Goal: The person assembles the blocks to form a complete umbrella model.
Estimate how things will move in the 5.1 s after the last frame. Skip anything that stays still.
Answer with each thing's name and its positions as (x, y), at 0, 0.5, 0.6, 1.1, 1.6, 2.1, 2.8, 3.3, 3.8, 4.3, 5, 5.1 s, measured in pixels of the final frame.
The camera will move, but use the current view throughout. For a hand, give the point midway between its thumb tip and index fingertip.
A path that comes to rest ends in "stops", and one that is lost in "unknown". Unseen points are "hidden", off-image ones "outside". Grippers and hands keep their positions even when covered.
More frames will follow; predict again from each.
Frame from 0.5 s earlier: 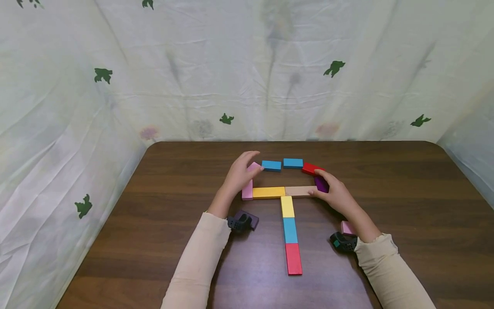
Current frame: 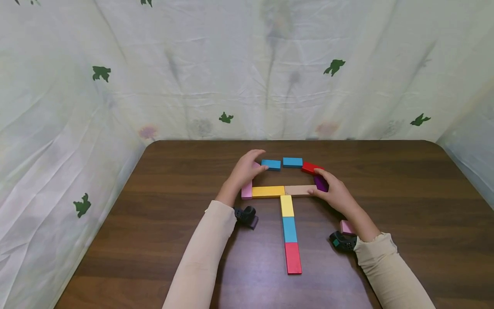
left hand: (259, 159) (260, 161) (260, 161) (262, 161) (262, 161) (263, 161) (256, 148) (245, 158) (245, 166) (247, 168) (243, 165) (242, 167)

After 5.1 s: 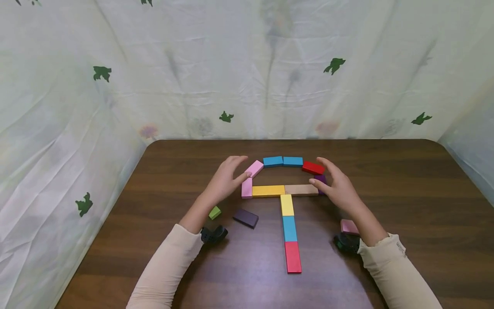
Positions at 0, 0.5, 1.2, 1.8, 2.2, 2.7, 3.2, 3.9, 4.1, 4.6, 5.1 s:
large pink rectangular block: (350, 227) (350, 227) (350, 227) (355, 228) (353, 227) (336, 239) (317, 260) (300, 290) (295, 299) (291, 297) (290, 296)
dark brown rectangular block: (245, 218) (245, 218) (245, 218) (245, 218) (245, 221) (253, 235) (258, 246) (259, 252) (259, 254) (259, 254) hidden
left hand: (242, 166) (234, 189) (236, 214) (236, 217) (236, 220) (243, 232) (248, 243) unknown
right hand: (306, 170) (323, 184) (343, 215) (346, 228) (345, 229) (327, 242) (309, 262) (291, 289) (286, 296) (284, 294) (287, 291)

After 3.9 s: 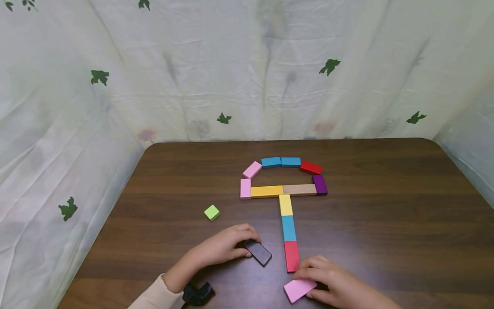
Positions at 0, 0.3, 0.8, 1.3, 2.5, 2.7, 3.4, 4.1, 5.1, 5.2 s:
large pink rectangular block: (299, 288) (294, 297) (290, 295) (290, 295) (285, 292) stops
dark brown rectangular block: (258, 251) (259, 252) (259, 252) hidden (257, 259) (257, 259) (257, 259) (260, 267) (263, 278) (263, 277)
right hand: (291, 288) (285, 295) (284, 293) (287, 290) (279, 288) (279, 288) (280, 277) stops

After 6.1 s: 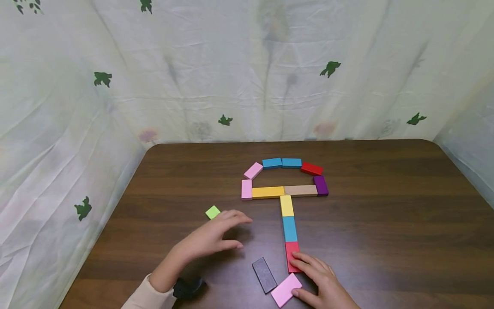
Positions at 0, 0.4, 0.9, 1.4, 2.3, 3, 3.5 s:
lime green square block: (213, 212) (213, 212) (214, 213) (218, 212) (247, 234) (254, 250) (255, 251)
left hand: (241, 234) (215, 210) (209, 214) (214, 213) (243, 235) (250, 252) (250, 252)

